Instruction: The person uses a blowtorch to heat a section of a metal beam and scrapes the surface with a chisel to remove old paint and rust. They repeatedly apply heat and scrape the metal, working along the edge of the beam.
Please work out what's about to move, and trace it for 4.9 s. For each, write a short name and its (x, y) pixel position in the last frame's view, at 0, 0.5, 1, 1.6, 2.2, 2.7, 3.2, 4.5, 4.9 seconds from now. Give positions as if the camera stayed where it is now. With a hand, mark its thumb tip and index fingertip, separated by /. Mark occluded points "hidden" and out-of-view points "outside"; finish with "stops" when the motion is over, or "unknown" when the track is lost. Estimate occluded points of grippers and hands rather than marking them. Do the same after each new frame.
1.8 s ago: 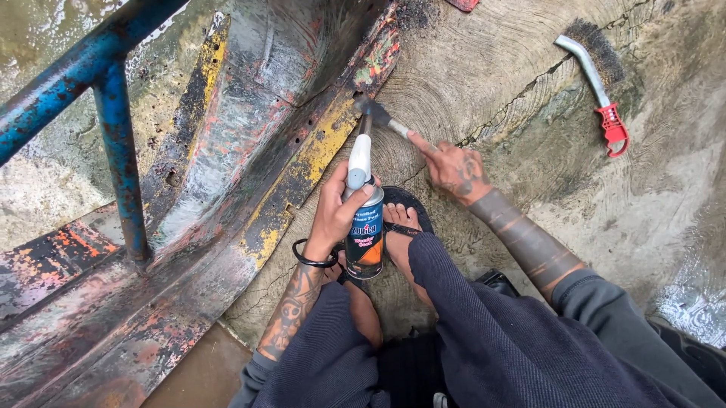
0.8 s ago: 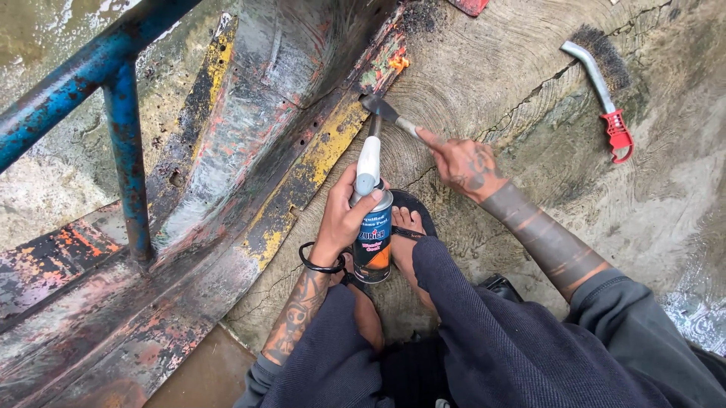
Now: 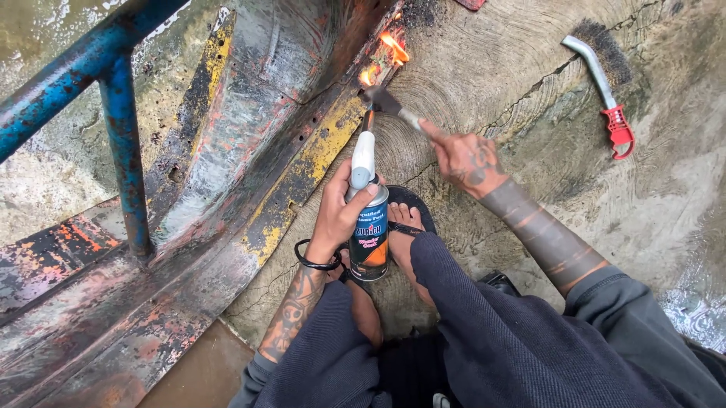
butane blowtorch with blue canister: (366, 201) (376, 196) (379, 196) (383, 200) (391, 207) (391, 206) (391, 207) (400, 200) (409, 196)
metal scraper chisel with pale handle: (408, 117) (412, 107) (418, 105) (425, 103) (449, 80) (428, 80) (430, 90) (428, 86) (431, 76)
left hand: (377, 190)/(374, 164) (391, 189)/(384, 161) (392, 188)/(387, 161) (396, 194)/(392, 163) (403, 203)/(398, 167) (403, 201)/(397, 167) (404, 204)/(399, 168) (415, 198)/(403, 161) (424, 195)/(403, 164)
right hand: (434, 140)/(428, 125) (436, 130)/(433, 110) (448, 129)/(441, 111) (454, 127)/(446, 111) (476, 112)/(470, 93) (454, 107)/(453, 84) (458, 113)/(453, 98) (457, 112)/(445, 98) (459, 101)/(450, 84)

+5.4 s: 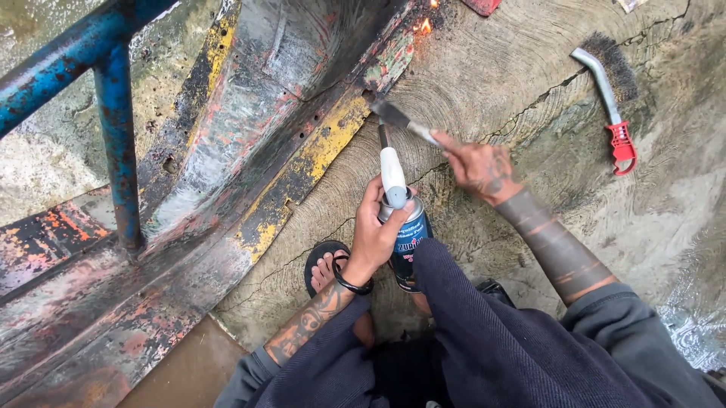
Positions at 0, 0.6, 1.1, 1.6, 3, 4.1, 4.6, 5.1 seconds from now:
butane blowtorch with blue canister: (399, 209) (391, 212) (386, 213) (377, 211) (371, 209) (341, 213) (324, 222) (321, 213)
metal scraper chisel with pale handle: (415, 128) (407, 130) (417, 112) (403, 117) (441, 58) (385, 138) (378, 133) (432, 127)
left hand: (412, 206)/(398, 174) (403, 210)/(391, 177) (396, 209)/(386, 178) (388, 208)/(380, 177) (380, 206)/(373, 173) (350, 207)/(351, 185) (331, 217)/(334, 193) (331, 208)/(333, 189)
right hand: (447, 152)/(438, 128) (436, 153)/(429, 131) (445, 139)/(435, 128) (432, 142)/(422, 126) (467, 96)/(459, 77) (416, 157)/(404, 138) (404, 155)/(398, 133) (455, 164)/(453, 138)

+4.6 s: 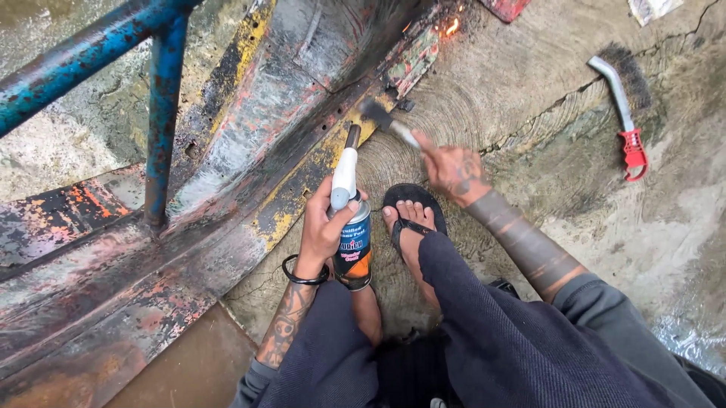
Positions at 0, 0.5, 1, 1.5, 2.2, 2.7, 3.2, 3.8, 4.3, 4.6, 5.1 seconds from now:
butane blowtorch with blue canister: (348, 209) (344, 201) (344, 208) (355, 207) (364, 200) (367, 197) (363, 189) (350, 191) (350, 182) stops
metal scraper chisel with pale handle: (399, 129) (454, 125) (457, 128) (469, 127) (477, 128) (480, 128) (480, 126) (477, 126) (478, 127) (477, 127) (431, 140)
left hand: (357, 204)/(358, 182) (355, 196)/(356, 179) (355, 204)/(355, 186) (366, 202)/(367, 182) (378, 195)/(376, 176) (380, 191)/(378, 169) (376, 184)/(374, 164) (360, 186)/(358, 168) (359, 175)/(356, 161) stops
right hand: (424, 152)/(419, 131) (475, 162)/(474, 137) (475, 169)/(475, 158) (488, 170)/(487, 154) (493, 171)/(494, 155) (495, 171)/(496, 155) (495, 171)/(496, 154) (493, 169)/(493, 153) (495, 170)/(496, 155) (493, 171)/(494, 155) (457, 175)/(454, 156)

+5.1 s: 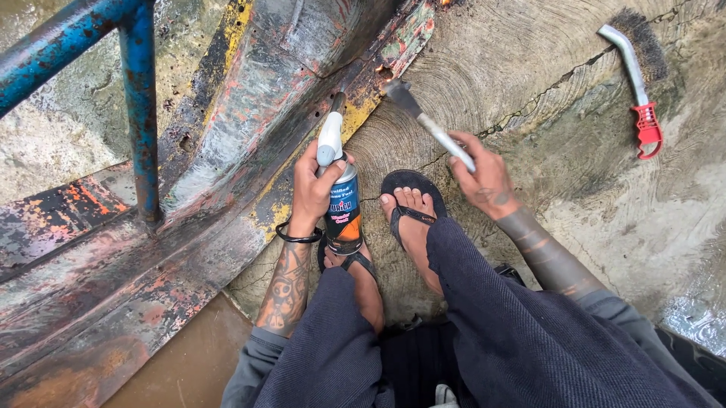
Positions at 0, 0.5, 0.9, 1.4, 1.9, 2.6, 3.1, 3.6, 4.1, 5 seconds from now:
butane blowtorch with blue canister: (337, 172) (335, 180) (336, 180) (341, 183) (340, 184) stops
metal scraper chisel with pale handle: (427, 122) (371, 126) (385, 102) (380, 110) (385, 103) (388, 94) (382, 101) (400, 86) (380, 108) (383, 118)
left hand: (344, 165)/(342, 147) (341, 172)/(341, 153) (344, 175)/(343, 153) (350, 176)/(350, 156) (349, 178)/(349, 155) (351, 182)/(351, 155) (349, 183)/(349, 160) stops
right hand: (455, 159)/(451, 139) (402, 152)/(392, 135) (409, 132)/(407, 102) (406, 130)/(393, 110) (405, 137)/(402, 98) (415, 119)/(405, 100) (410, 124)/(401, 107) (426, 113)/(417, 95) (406, 129)/(397, 109) (410, 141)/(405, 119)

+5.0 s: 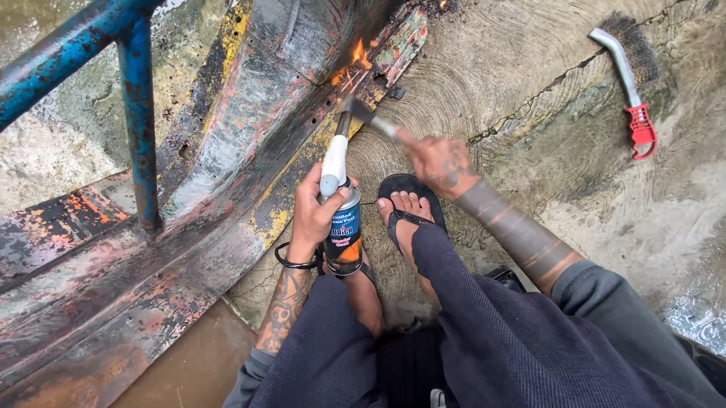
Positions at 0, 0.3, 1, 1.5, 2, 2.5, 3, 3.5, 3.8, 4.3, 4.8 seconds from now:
butane blowtorch with blue canister: (338, 196) (337, 198) (339, 199) (341, 204) (346, 206) (350, 213) (356, 211) (359, 212) (357, 211) (360, 210) (366, 209)
metal scraper chisel with pale handle: (381, 125) (372, 130) (378, 128) (395, 120) (384, 138) (402, 129) (394, 141) (396, 143) (401, 140) (399, 144) (397, 146)
left hand: (348, 192)/(347, 168) (350, 194)/(348, 170) (349, 194)/(349, 172) (351, 201)/(351, 176) (358, 205)/(358, 179) (359, 211)/(360, 184) (365, 206)/(363, 184) (367, 208)/(365, 185) (366, 207)/(363, 182) (367, 204)/(364, 180) (374, 204)/(370, 181)
right hand: (407, 147)/(403, 125) (397, 151)/(393, 138) (407, 145)/(398, 130) (419, 143)/(414, 132) (416, 157)/(407, 142) (431, 153)/(427, 137) (425, 160)/(414, 145) (426, 167)/(418, 152) (432, 164)/(423, 146) (430, 167)/(421, 151) (428, 173)/(418, 157)

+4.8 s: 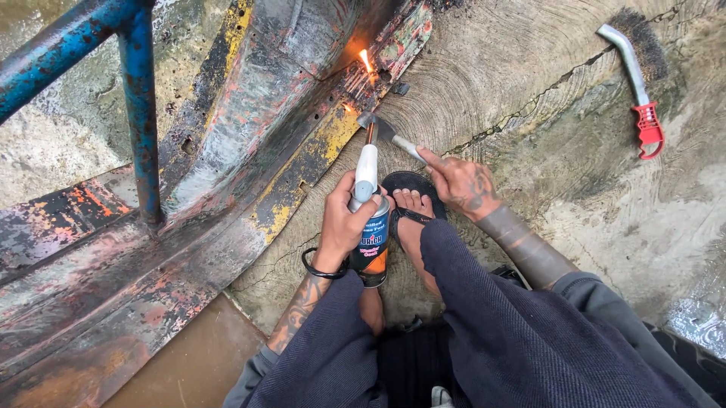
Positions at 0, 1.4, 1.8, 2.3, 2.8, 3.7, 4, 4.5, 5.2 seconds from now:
metal scraper chisel with pale handle: (402, 142) (412, 122) (401, 125) (400, 119) (398, 123) (392, 111) (396, 103) (405, 100) (421, 76)
right hand: (433, 169)/(423, 152) (440, 148)/(433, 137) (428, 149)/(424, 132) (426, 144)/(421, 130) (427, 148)/(421, 123) (421, 137)/(414, 120) (425, 126)/(422, 116) (430, 120)/(428, 111) (449, 105)/(440, 88)

